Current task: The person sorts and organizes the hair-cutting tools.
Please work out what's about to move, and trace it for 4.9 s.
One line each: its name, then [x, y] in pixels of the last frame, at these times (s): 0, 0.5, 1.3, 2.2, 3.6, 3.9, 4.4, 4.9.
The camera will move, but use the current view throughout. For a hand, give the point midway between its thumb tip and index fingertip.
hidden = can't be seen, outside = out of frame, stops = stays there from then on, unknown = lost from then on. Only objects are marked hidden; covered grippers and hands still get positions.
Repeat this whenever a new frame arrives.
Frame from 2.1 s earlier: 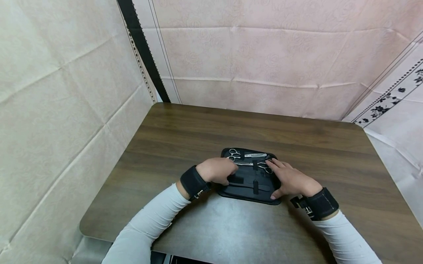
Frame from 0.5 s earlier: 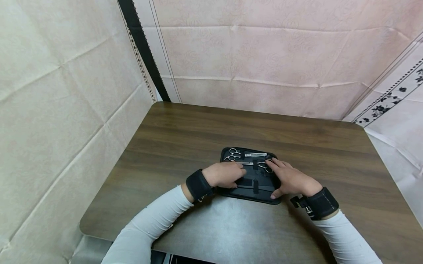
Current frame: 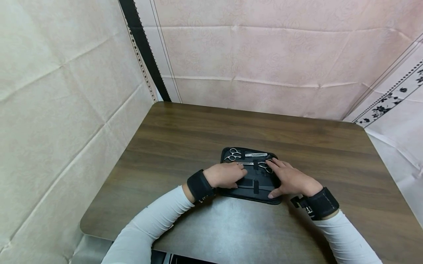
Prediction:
left hand: [240, 182] [240, 182] [229, 178] [228, 171] [220, 147] stops

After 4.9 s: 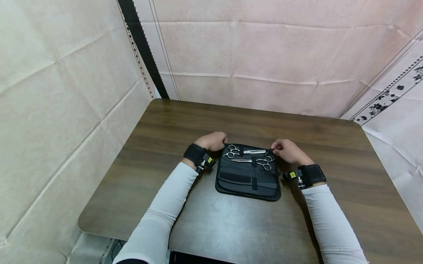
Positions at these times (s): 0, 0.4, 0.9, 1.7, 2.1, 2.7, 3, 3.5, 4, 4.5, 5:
black zippered tool case: [249, 172] [248, 172] [248, 161] [248, 154] stops
left hand: [221, 145] [222, 145] [224, 136] [224, 131] [225, 132] [225, 131] stops
right hand: [272, 150] [271, 151] [271, 143] [269, 137] [269, 138] [270, 136] [270, 135] [271, 134] stops

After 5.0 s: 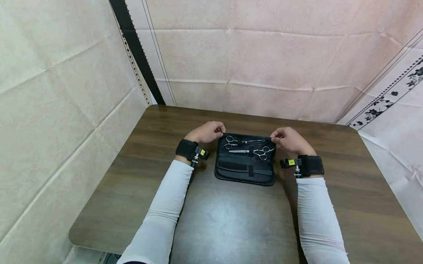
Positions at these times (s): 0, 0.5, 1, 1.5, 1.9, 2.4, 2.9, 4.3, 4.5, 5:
black zippered tool case: [245, 159] [245, 160] [245, 162] [245, 164] [246, 166] [245, 169] stops
left hand: [222, 134] [222, 137] [221, 140] [221, 143] [221, 148] [219, 154] [222, 160] [230, 166] stops
right hand: [271, 140] [272, 144] [273, 146] [273, 150] [274, 155] [273, 161] [271, 164] [265, 167] stops

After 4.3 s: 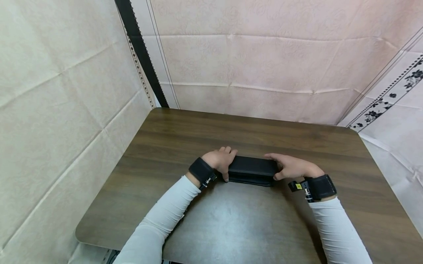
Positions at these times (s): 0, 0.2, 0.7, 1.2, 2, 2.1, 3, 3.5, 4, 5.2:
left hand: [232, 166] [231, 167] [230, 169] [231, 171] [229, 171] [231, 171] [240, 164] stops
right hand: [266, 167] [267, 168] [266, 170] [260, 173] [259, 174] [259, 174] [260, 166] [278, 159] [277, 162] [279, 163]

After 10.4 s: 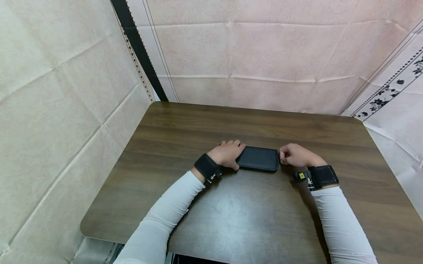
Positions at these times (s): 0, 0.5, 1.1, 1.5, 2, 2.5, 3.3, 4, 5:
right hand: [283, 161] [283, 161] [283, 163] [283, 164] [282, 165] [282, 166] [279, 152] stops

